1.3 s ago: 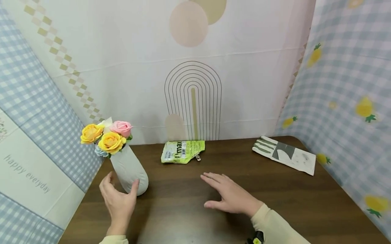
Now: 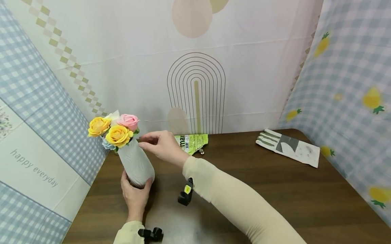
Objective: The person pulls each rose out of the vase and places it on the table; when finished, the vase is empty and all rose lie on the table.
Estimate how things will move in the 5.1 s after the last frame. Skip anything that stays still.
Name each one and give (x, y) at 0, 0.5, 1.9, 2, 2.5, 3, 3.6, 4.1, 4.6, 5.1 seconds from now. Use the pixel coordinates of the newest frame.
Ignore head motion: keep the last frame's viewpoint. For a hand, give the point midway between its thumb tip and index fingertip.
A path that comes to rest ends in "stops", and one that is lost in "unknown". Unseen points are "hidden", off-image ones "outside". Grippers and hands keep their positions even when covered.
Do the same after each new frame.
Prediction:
white ceramic vase: (136, 163) (145, 161) stops
pink rose: (128, 122) (138, 121) (143, 119) (142, 119) (142, 110) (167, 97) (216, 96) (281, 122) (283, 123) (266, 129)
yellow rose: (119, 136) (126, 133) (132, 134) (132, 134) (132, 135) (137, 134) stops
left hand: (140, 173) (148, 170) stops
right hand: (141, 142) (141, 138) (143, 133) (143, 133) (141, 126) (155, 110) (197, 106) (258, 128) (273, 137) (271, 147)

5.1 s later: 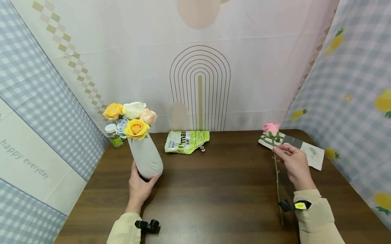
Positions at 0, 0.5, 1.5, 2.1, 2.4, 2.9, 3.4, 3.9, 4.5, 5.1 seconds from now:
pink rose: (271, 129) (278, 145) (275, 153) stops
right hand: (275, 147) (279, 158) (278, 165) (278, 165) (278, 165) (279, 164) (281, 164) (282, 164) (284, 162) (231, 138)

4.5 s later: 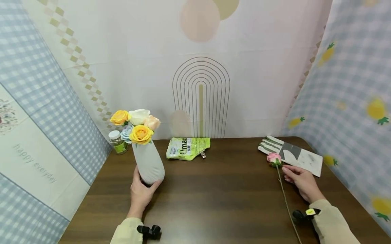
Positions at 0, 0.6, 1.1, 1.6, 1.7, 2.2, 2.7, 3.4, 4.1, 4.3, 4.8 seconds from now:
yellow rose: (142, 135) (140, 136) (139, 137) (138, 135) (138, 135) (138, 135) (137, 128) (150, 122) (147, 124) (151, 121) (150, 115)
right hand: (283, 167) (232, 143) (168, 144) (144, 142) (142, 143) (142, 141) (140, 135) (144, 127) (147, 135) (147, 131) (146, 126)

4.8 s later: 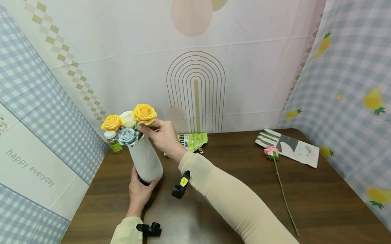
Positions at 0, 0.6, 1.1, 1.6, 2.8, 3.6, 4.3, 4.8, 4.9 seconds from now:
yellow rose: (144, 114) (168, 108) (211, 96) (262, 125) (251, 147) (256, 151) (258, 152) stops
right hand: (141, 126) (159, 118) (194, 105) (248, 136) (254, 157) (259, 162) (261, 162) stops

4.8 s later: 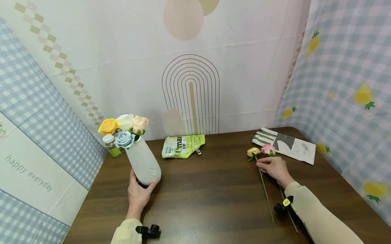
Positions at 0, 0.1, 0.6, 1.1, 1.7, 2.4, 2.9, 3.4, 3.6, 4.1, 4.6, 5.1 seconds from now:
peach rose: (140, 123) (140, 123) (140, 124) (140, 124) hidden hidden (141, 123) (140, 123) (139, 122) (139, 113) (139, 122) (141, 127)
right hand: (258, 163) (258, 163) (258, 164) (258, 164) (258, 160) (193, 142) (148, 132) (137, 131) (137, 130) (137, 120) (136, 133) (137, 138)

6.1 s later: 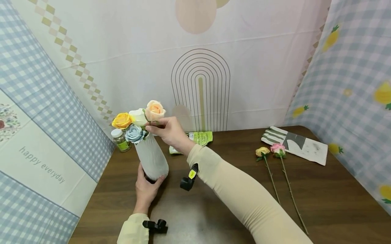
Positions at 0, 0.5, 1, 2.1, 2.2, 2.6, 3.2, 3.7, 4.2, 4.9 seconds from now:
peach rose: (155, 110) (162, 103) (200, 98) (255, 129) (253, 130) (248, 133) (248, 142) (248, 147) (248, 149) (245, 151)
right hand: (147, 126) (153, 121) (179, 109) (249, 147) (249, 148) (250, 153) (254, 160) (253, 166) stops

